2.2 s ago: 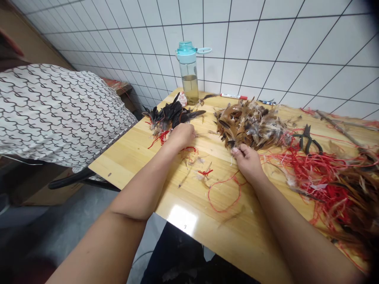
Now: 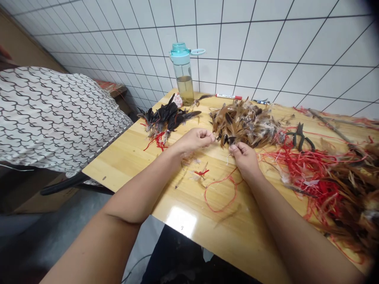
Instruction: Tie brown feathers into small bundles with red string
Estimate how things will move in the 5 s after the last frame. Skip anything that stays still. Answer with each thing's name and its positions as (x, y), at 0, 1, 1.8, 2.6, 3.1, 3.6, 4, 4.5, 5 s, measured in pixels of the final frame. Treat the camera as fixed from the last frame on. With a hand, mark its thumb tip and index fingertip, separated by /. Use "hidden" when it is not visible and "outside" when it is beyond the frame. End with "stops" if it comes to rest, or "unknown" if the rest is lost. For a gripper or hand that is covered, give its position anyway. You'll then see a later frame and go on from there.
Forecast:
small bundle of brown feathers: (232, 141) (225, 144) (231, 141) (232, 139) (231, 140) (226, 143) (225, 144) (224, 145) (228, 147)
left hand: (216, 140)/(212, 142) (226, 150)/(221, 148) (200, 131)/(201, 131) (203, 136)/(207, 137) (214, 141)/(218, 143) (219, 144)/(221, 146) (219, 144)/(219, 145) (219, 145)/(219, 145) (219, 145)/(223, 145)
right hand: (231, 146)/(231, 153) (226, 149)/(232, 157) (230, 146)/(230, 152) (231, 146)/(230, 152) (231, 146)/(230, 151) (228, 148)/(228, 153) (227, 148)/(231, 156) (226, 149)/(228, 155) (224, 151)/(226, 155)

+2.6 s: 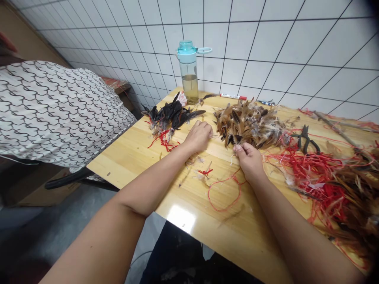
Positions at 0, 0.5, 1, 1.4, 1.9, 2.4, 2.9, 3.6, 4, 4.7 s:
small bundle of brown feathers: (237, 140) (236, 140) (231, 143) (230, 144) (229, 145) (232, 148) (237, 143) (236, 143) (241, 141) (233, 147)
left hand: (207, 136)/(211, 136) (219, 141)/(223, 143) (224, 144)/(226, 146) (224, 144)/(224, 145) (223, 145)/(223, 146) (224, 145)/(228, 145) (229, 144)/(231, 143) (229, 142)/(232, 144) (222, 134)/(222, 134) (233, 151)/(226, 149)
right hand: (236, 146)/(235, 152) (236, 146)/(234, 152) (233, 148)/(233, 154) (231, 148)/(235, 156) (231, 149)/(233, 156) (229, 151)/(231, 155) (232, 147)/(233, 152) (230, 148)/(232, 152) (236, 145)/(237, 150) (228, 152)/(233, 158)

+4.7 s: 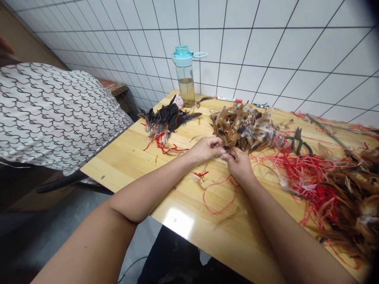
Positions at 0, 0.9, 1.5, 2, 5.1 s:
small bundle of brown feathers: (228, 149) (220, 143) (221, 145) (222, 145) (235, 145)
left hand: (227, 153)/(221, 150) (225, 146)/(221, 145) (225, 145)/(219, 149) (226, 146)/(221, 149) (188, 135)/(190, 136)
right hand: (223, 154)/(228, 160) (222, 152)/(221, 152) (221, 153)/(220, 154) (221, 153)/(221, 155) (232, 147)/(230, 153)

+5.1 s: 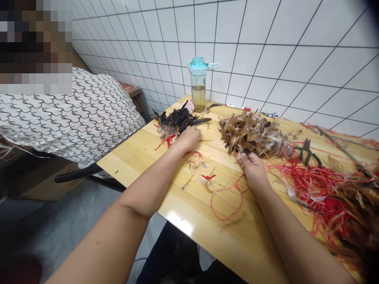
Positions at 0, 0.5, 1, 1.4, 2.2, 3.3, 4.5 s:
small bundle of brown feathers: (244, 151) (242, 151) (239, 149) (237, 150) (238, 152) (236, 152) (225, 152)
left hand: (197, 139)/(199, 140) (220, 140)/(221, 138) (237, 150)/(235, 147) (237, 150)/(234, 146) (240, 155)/(234, 155) (242, 153)/(237, 155) (221, 124)/(219, 126)
right hand: (241, 153)/(238, 159) (239, 152)/(235, 157) (236, 152)/(233, 157) (232, 153)/(232, 159) (232, 154)/(235, 162) (233, 157)/(233, 166) (230, 159)/(231, 167)

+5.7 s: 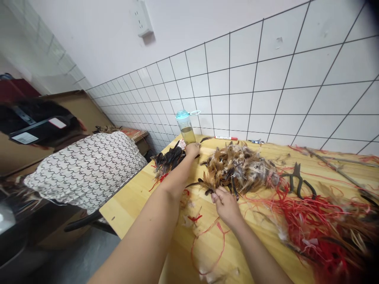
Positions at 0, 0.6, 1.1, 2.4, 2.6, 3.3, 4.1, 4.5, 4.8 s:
small bundle of brown feathers: (207, 187) (218, 184) (215, 186) (220, 183) (220, 184) (218, 184) (211, 188) (218, 185) (218, 184)
fluffy light brown feather: hidden (194, 156) (196, 156) (196, 156) (202, 174) (208, 181) hidden hidden hidden
left hand: (200, 147)/(197, 146) (192, 160)/(191, 163) (195, 148)/(197, 144) (189, 171)/(191, 172) (195, 176)/(194, 176) (204, 184)/(201, 187) (207, 190)/(204, 192) (193, 173)/(195, 172) (194, 172)/(198, 170)
right hand: (214, 194)/(215, 204) (219, 187)/(220, 196) (217, 190)/(219, 199) (222, 186)/(223, 195) unknown

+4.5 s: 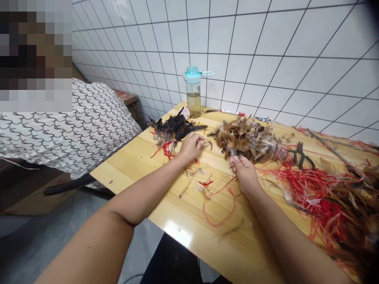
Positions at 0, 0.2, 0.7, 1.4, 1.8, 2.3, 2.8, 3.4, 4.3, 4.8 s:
small bundle of brown feathers: (233, 154) (233, 153) (232, 155) (227, 155) (225, 157) (229, 155) (235, 154) (235, 154) (229, 156) (233, 155)
left hand: (202, 142)/(205, 141) (203, 142)/(206, 140) (202, 141)/(204, 143) (227, 157)/(220, 156) (227, 158)/(223, 155) (226, 156)/(221, 153) (212, 148)/(214, 149) (220, 155)/(222, 158) (225, 160)/(224, 160) (218, 149)/(220, 146)
right hand: (232, 155)/(230, 162) (232, 154)/(230, 162) (231, 156)/(230, 164) (227, 159)/(225, 166) (225, 161)/(220, 166) (227, 159)/(227, 166) (234, 155)/(234, 161) (232, 155)/(232, 163) (227, 160)/(224, 165) (229, 158)/(229, 163)

